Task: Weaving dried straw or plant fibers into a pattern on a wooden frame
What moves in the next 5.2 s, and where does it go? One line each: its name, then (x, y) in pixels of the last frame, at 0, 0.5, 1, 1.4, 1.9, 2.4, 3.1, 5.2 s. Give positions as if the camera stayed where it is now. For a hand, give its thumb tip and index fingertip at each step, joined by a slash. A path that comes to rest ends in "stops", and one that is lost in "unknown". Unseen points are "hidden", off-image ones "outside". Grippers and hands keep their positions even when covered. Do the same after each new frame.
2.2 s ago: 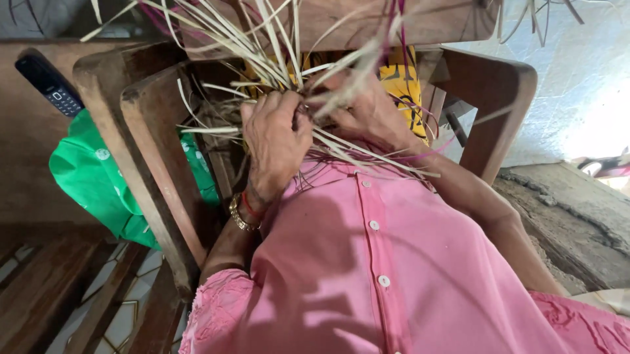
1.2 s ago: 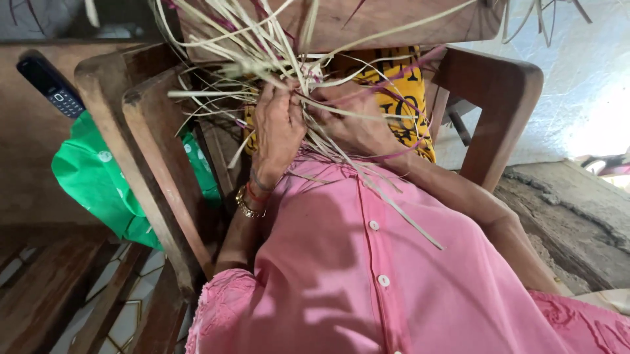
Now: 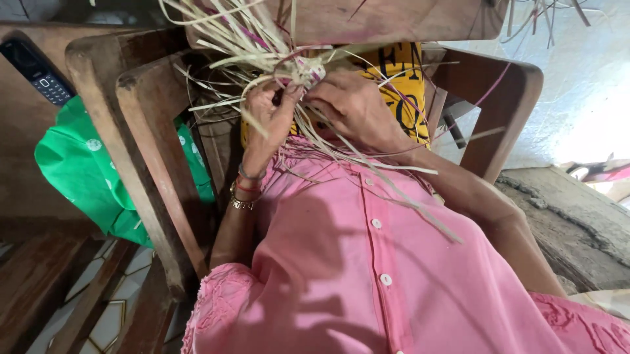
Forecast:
left hand: (299, 85)/(292, 78) (297, 87)/(297, 84) (298, 80)/(289, 82) (298, 78)/(292, 77) (299, 82)/(271, 100) (288, 93)/(288, 89) (283, 99)/(287, 85) (300, 89)/(301, 88)
right hand: (310, 97)/(309, 97) (295, 107)/(299, 107) (275, 146)/(283, 148) (274, 161)/(278, 166) (276, 163)/(269, 157) (297, 132)/(292, 130) (297, 108)/(293, 103) (322, 94)/(326, 89)

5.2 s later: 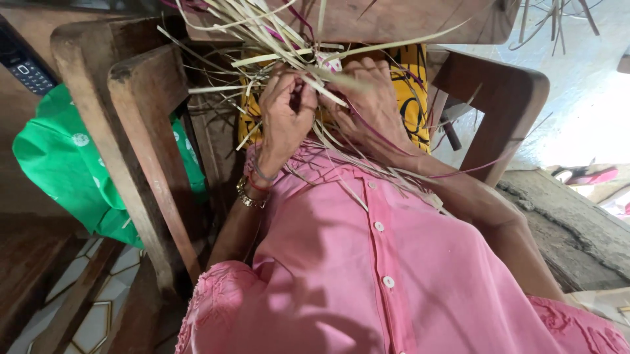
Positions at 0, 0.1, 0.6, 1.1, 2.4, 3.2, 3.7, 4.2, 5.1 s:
left hand: (304, 88)/(305, 87) (302, 88)/(303, 85) (316, 90)/(316, 84) (313, 89)/(319, 84) (318, 81)/(312, 89) (318, 70)/(317, 72) (321, 79)/(329, 74) (322, 71)/(300, 84) (315, 101)/(300, 110)
right hand: (328, 94)/(331, 89) (329, 94)/(333, 91) (329, 81)/(331, 88) (320, 74)/(331, 66) (336, 69)/(333, 54) (497, 36)/(459, 62) (322, 98)/(322, 93) (302, 133)/(304, 133) (340, 96)/(334, 85)

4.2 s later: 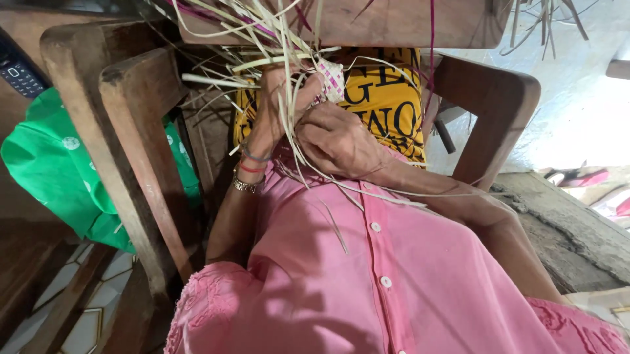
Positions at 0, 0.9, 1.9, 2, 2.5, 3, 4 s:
woven straw piece with loose cream and magenta strands: (323, 82) (311, 86) (297, 87) (298, 87) (308, 86) (313, 89) (313, 78)
left hand: (318, 75)/(296, 87) (311, 104)/(296, 114) (297, 127)/(297, 116) (298, 129)/(299, 117) (300, 118)/(305, 106) (309, 109)/(310, 104) (303, 106)/(313, 106)
right hand: (298, 137)/(301, 136) (336, 99)/(330, 88) (310, 103)/(313, 99) (307, 112)/(307, 108) (316, 113)/(315, 109) (321, 113)/(319, 108) (319, 91)/(321, 88)

